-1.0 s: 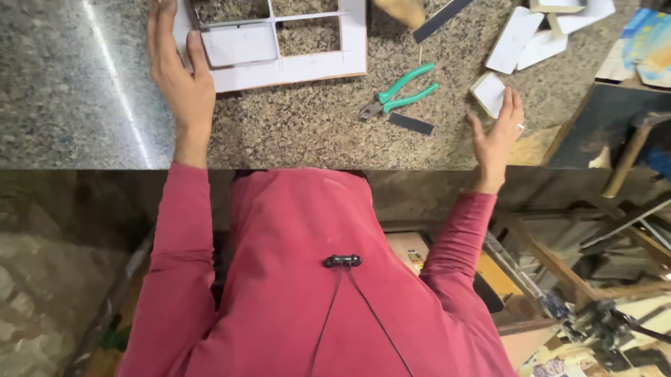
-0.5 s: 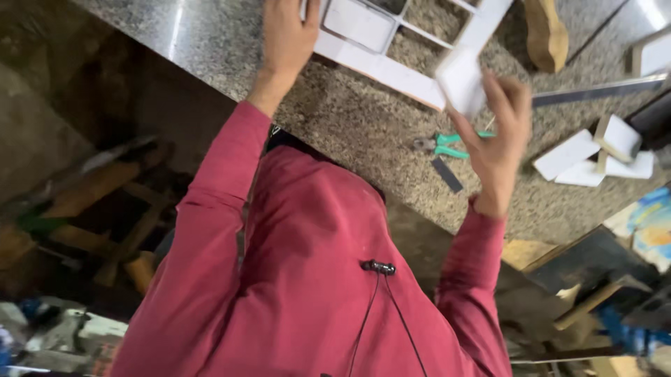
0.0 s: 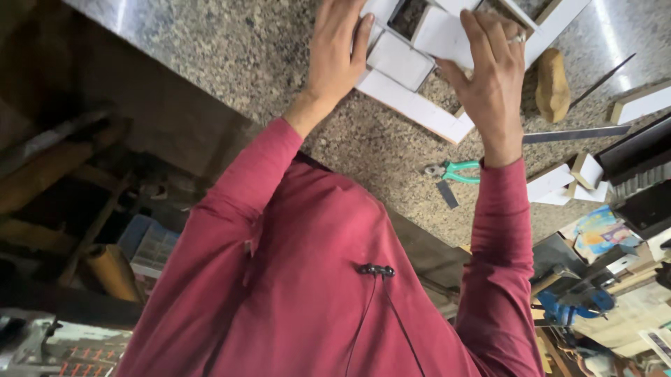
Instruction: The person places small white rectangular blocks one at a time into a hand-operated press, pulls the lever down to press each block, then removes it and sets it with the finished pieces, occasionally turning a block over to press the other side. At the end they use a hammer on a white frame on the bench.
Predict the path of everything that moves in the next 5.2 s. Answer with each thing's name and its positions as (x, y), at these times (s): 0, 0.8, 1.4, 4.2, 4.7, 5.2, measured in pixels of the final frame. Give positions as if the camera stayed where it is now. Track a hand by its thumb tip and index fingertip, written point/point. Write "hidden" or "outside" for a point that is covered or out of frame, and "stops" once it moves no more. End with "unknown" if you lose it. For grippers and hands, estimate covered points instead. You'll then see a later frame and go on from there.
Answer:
small white rectangular block: (445, 37) (439, 23) (431, 26) outside (374, 11) (396, 29)
hammer with wooden handle: (548, 279) (548, 279) (548, 279) hidden (470, 169) (433, 120)
right hand: (439, 58)/(465, 7) (448, 36)/(449, 8) (433, 53)/(441, 13) unknown

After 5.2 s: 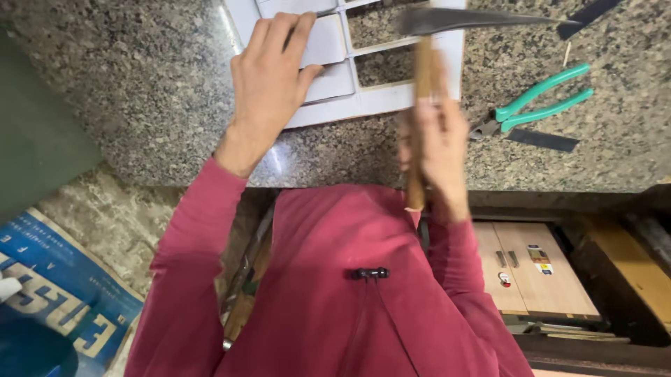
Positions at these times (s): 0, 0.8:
small white rectangular block: (318, 42) (300, 49)
hammer with wooden handle: (424, 84) (416, 72)
left hand: (320, 71)/(311, 15) (299, 74)/(293, 17)
right hand: (425, 102)/(430, 68) (388, 104)/(408, 60)

